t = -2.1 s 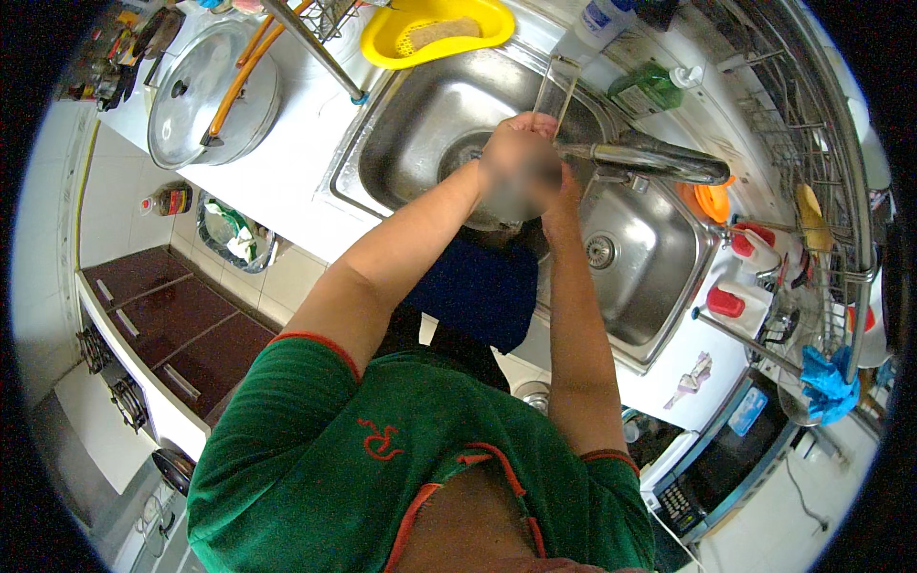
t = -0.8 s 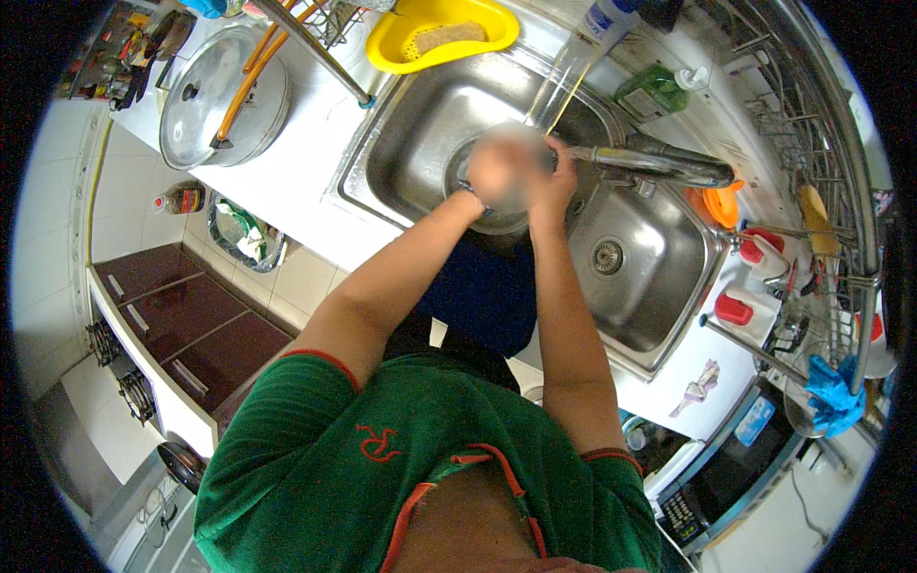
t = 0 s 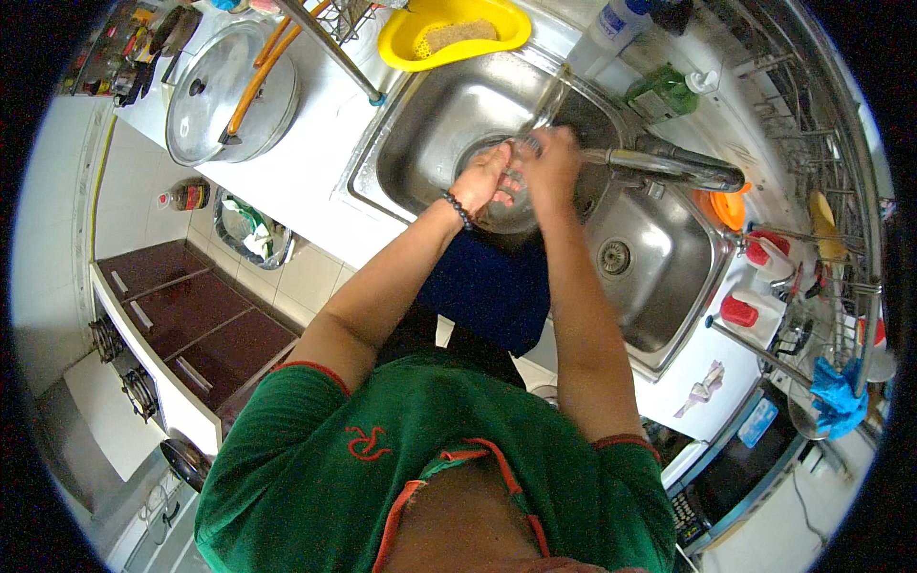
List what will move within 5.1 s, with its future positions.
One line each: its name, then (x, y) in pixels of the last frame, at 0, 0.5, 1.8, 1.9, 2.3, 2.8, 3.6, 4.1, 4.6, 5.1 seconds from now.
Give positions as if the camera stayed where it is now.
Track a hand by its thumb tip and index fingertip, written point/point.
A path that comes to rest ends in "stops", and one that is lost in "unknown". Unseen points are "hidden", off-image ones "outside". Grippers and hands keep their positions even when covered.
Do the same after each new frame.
long clear plastic strip: (530, 132) (521, 130) (519, 145) (520, 146) (517, 153) (518, 149) (523, 162) (510, 172) (515, 172) (505, 175)
steel wool scrubber: (534, 146) (503, 180) (501, 166) (495, 166) (533, 135) (528, 155) (534, 164) (549, 149) (544, 143) (559, 182)
left hand: (506, 145)/(523, 154) (499, 149)/(510, 150) (491, 183)/(479, 163) (488, 184)/(475, 166) (495, 184)/(481, 173) (495, 190)/(483, 174) (502, 194)/(486, 180) (485, 168)/(504, 188) (493, 167)/(506, 186) (506, 161)/(511, 183)
right hand: (523, 150)/(533, 136) (506, 174)/(511, 163) (525, 171)/(519, 150) (516, 177)/(506, 153) (538, 162)/(528, 136) (518, 169)/(514, 148) (523, 164)/(528, 146) (543, 141)/(547, 131) (524, 154)/(532, 142) (556, 184)/(569, 169)

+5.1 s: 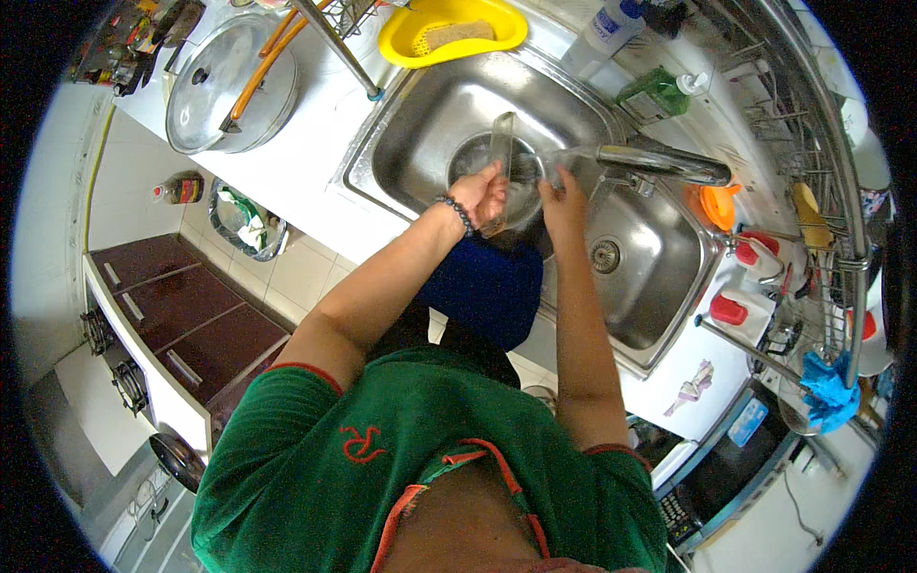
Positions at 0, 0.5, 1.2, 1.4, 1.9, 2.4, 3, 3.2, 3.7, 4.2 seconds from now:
long clear plastic strip: (499, 172) (563, 161) (471, 159) (459, 155) (434, 157) (477, 156) (493, 157) (498, 165) (497, 166) (494, 152)
steel wool scrubber: (552, 176) (492, 156) stops
clear bottle with blue cap and label: (603, 34) (603, 34) (603, 34) (617, 36) (485, 131) (512, 203) (546, 210) (511, 241) (551, 195) (505, 218)
left hand: (500, 158)/(505, 180) (572, 124)/(574, 140) (480, 187)/(476, 152) (464, 174)/(462, 150) (441, 173)/(442, 145) (469, 156)/(484, 144) (499, 142)/(508, 162) (508, 151)/(506, 164) (492, 164)/(499, 158) (481, 155)/(485, 147)
right hand: (549, 182)/(562, 167) (611, 181)/(616, 172) (537, 112)/(582, 103) (579, 36)/(629, 52) (495, 158)/(537, 122) (527, 236)/(556, 188) (541, 240)/(567, 215) (526, 265)/(551, 226) (545, 233)/(574, 210) (518, 242)/(544, 220)

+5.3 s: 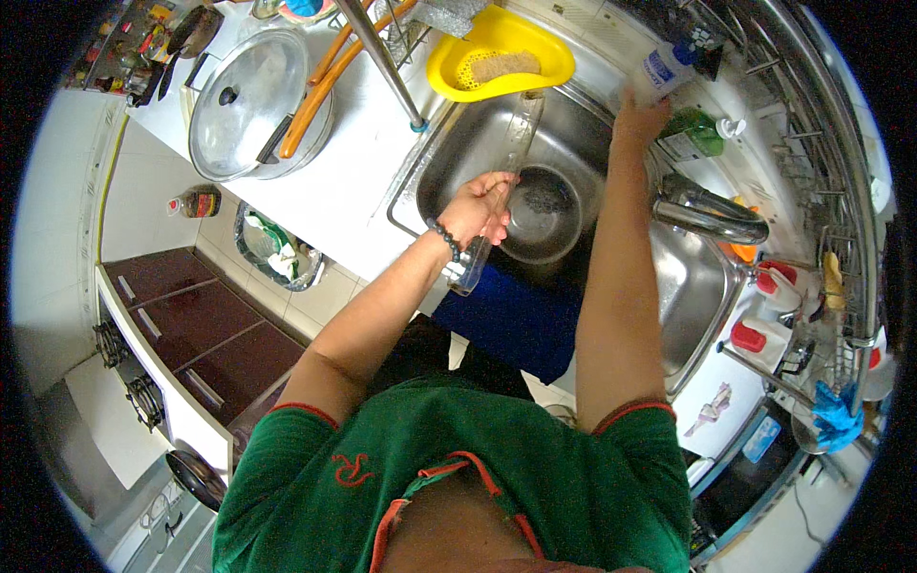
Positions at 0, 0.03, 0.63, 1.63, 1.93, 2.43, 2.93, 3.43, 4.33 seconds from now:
long clear plastic strip: (500, 189) (500, 190) (538, 212) (526, 216) (525, 214) (526, 200) (486, 213) (486, 216) (504, 225)
steel wool scrubber: (540, 198) (540, 198) hidden hidden hidden hidden hidden hidden (564, 172)
left hand: (506, 190)/(514, 185) (506, 189)/(513, 184) (551, 221)/(550, 192) (540, 236)/(543, 209) (538, 229)/(543, 205) (523, 212)/(517, 219) (519, 195)/(513, 170) (496, 190)/(498, 166) (492, 172)/(522, 181)
right hand: (624, 90)/(665, 94) (615, 100)/(653, 102) (544, 164)/(543, 153) (524, 191)/(513, 181) (535, 173)/(515, 176) (567, 140)/(543, 145) (535, 176)/(541, 167) (518, 220)/(515, 204) (572, 177)/(569, 154)

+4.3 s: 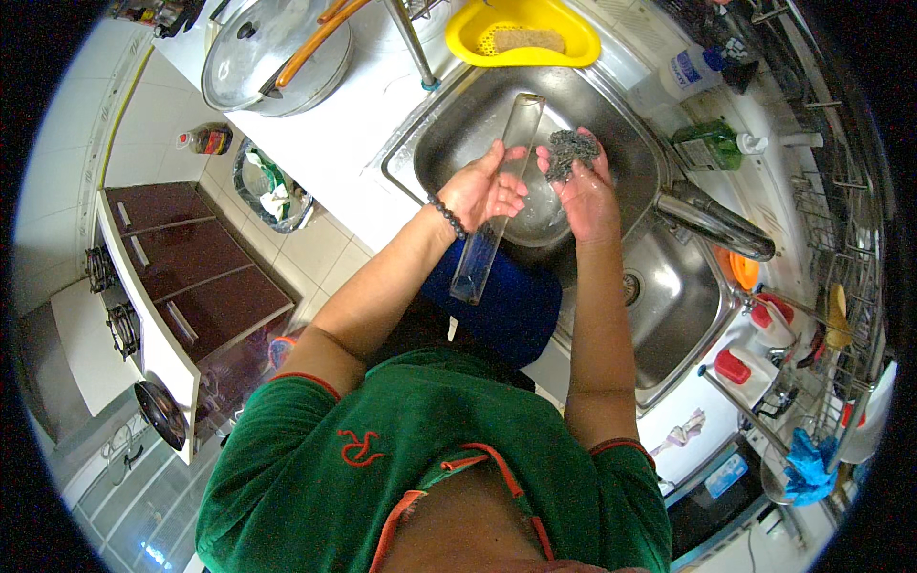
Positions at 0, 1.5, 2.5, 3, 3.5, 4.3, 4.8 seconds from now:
steel wool scrubber: (569, 152) (582, 133) (577, 141) (552, 167) (546, 162) (577, 146) (590, 141)
left hand: (495, 140)/(526, 156) (511, 145)/(547, 171) (518, 152)/(544, 169) (534, 181)/(530, 166) (529, 176)/(534, 165) (522, 169)/(543, 174) (516, 169)/(537, 172)
right hand: (576, 158)/(577, 135) (565, 130)/(572, 126) (562, 139)/(568, 133) (549, 154)/(552, 146) (546, 155)/(553, 144) (569, 138)/(581, 136) (573, 134)/(582, 132)

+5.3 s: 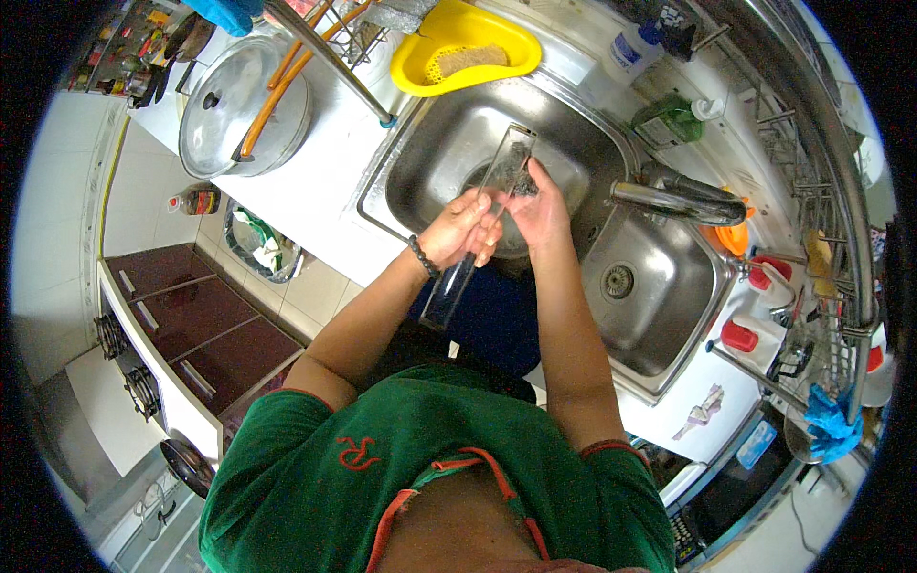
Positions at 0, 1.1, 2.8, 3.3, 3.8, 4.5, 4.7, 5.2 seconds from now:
long clear plastic strip: (476, 226) (483, 231) (516, 188) (505, 176) (507, 182) (512, 174) stops
steel wool scrubber: (517, 179) (512, 189) (541, 184) (497, 225) (534, 168) (481, 240) (532, 198) (528, 200)
left hand: (482, 189)/(506, 202) (491, 181)/(499, 218) (475, 211)/(495, 230) (464, 209)/(493, 220) (467, 200)/(503, 217) (473, 199)/(507, 204) (478, 205)/(505, 204) (474, 197)/(513, 200)
right hand: (534, 164)/(524, 158) (522, 183)/(515, 171) (531, 188)/(529, 166) (516, 199)/(500, 184) (525, 194)/(516, 176) (496, 227)/(497, 210) (507, 205)/(511, 188) (515, 189)/(518, 181)

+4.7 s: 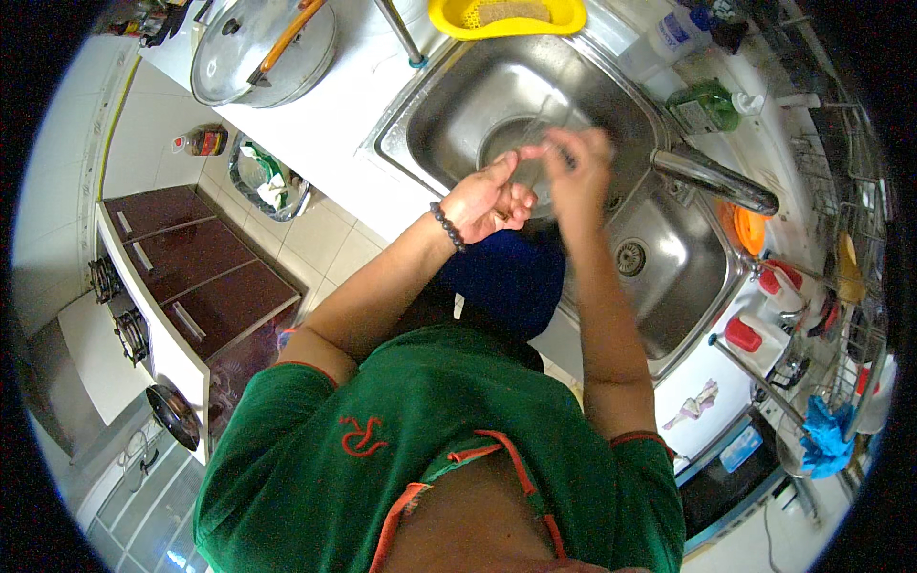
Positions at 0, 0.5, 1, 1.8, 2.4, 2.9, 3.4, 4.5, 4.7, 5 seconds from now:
long clear plastic strip: (547, 139) (545, 134) (536, 131) (535, 135) (534, 136) (532, 143) (520, 132) (532, 157) (533, 164) (517, 150)
steel wool scrubber: (565, 155) (559, 157) (507, 175) (549, 139) (539, 139) (586, 78) (526, 137) (568, 138) (567, 140) (577, 144)
left hand: (504, 156)/(532, 159) (501, 147)/(541, 156) (496, 154)/(531, 166) (507, 181)/(522, 175) (504, 200)/(516, 178) (500, 206)/(512, 186) (490, 205)/(502, 179) (497, 206)/(501, 171) (502, 201)/(500, 153) (498, 198)/(506, 153)
right hand: (537, 158)/(543, 141) (547, 143)/(551, 135) (515, 168)/(520, 159) (542, 121)/(544, 108) (538, 119)/(545, 112) (568, 87)/(576, 84) (529, 120)/(539, 114) (556, 129)/(577, 128) (555, 135)/(576, 129) (563, 140)/(578, 131)

